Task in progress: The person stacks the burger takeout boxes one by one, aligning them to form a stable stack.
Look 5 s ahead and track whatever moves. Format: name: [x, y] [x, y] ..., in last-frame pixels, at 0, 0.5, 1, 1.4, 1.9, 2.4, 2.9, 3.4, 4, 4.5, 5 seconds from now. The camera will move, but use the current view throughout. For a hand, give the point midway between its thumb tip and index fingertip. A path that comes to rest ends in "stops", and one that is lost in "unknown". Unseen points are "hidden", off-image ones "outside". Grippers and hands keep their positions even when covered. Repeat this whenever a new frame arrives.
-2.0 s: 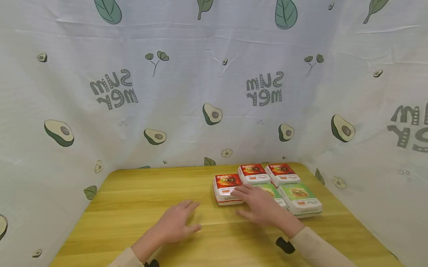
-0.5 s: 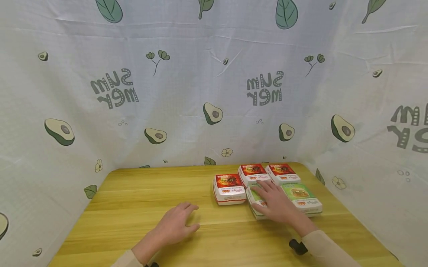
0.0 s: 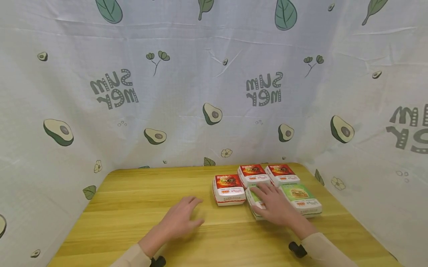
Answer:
red burger box: [229, 190] [229, 190] [229, 190] [229, 189] [230, 189] [230, 190] [228, 191] [222, 192] [214, 194] [208, 194] [203, 193]
left hand: [211, 211] [220, 198] [229, 191] [233, 188] [235, 192] [235, 193] [233, 193] [227, 193] [218, 196] [213, 196] [208, 195]

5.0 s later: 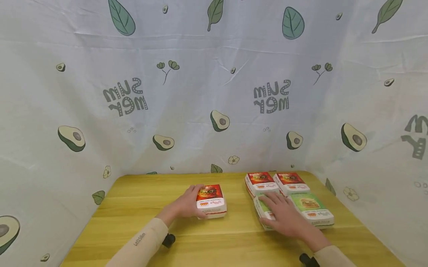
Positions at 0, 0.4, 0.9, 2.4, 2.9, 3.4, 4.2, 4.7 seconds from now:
green burger box: [274, 211] [274, 211] [274, 211] [272, 211] [270, 209] [264, 207] [251, 201] [242, 197]
right hand: [268, 210] [268, 213] [271, 215] [270, 214] [268, 213] [263, 210] [251, 204] [243, 200]

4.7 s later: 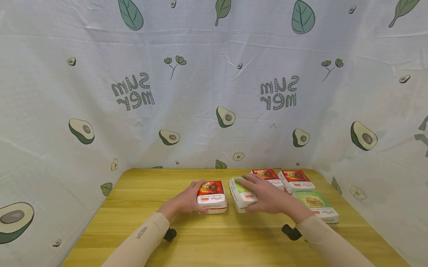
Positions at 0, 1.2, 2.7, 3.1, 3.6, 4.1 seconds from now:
red burger box: [211, 196] [211, 197] [212, 202] [212, 204] stops
green burger box: [246, 194] [229, 183] [218, 183] stops
right hand: [247, 197] [230, 186] [219, 186] [218, 188] [224, 187] [225, 190]

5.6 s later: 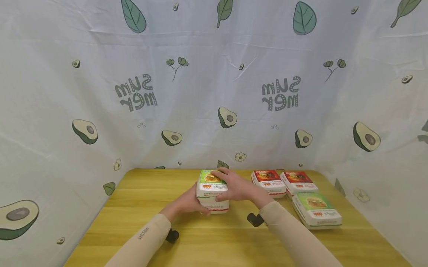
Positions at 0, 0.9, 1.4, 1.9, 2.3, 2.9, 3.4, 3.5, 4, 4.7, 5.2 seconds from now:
left hand: [218, 199] [218, 196] [219, 196] [217, 195] [211, 187] [217, 185] stops
right hand: [220, 187] [221, 187] [221, 187] [221, 187] [221, 187] [221, 188] [220, 188] [220, 188] [222, 188] [241, 187] [260, 189]

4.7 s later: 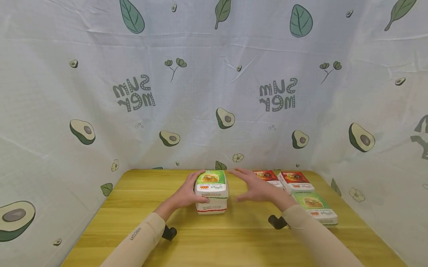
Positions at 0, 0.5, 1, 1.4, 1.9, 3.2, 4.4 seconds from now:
right hand: [239, 187] [257, 189] [276, 194] [287, 199] [298, 203] [310, 213] [310, 216]

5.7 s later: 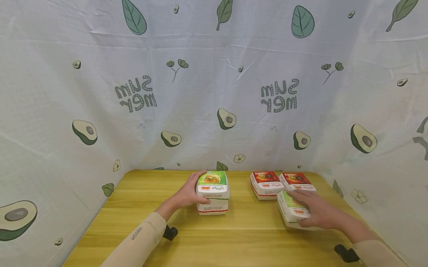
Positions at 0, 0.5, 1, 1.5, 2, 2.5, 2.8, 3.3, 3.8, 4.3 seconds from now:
green burger box: [298, 209] [289, 203] [280, 196] [271, 190] [263, 184] [253, 178] [247, 177] [240, 175] [234, 175] [227, 173]
right hand: [300, 211] [293, 205] [285, 197] [277, 191] [269, 185] [258, 179] [253, 177] [247, 176] [240, 176] [232, 175]

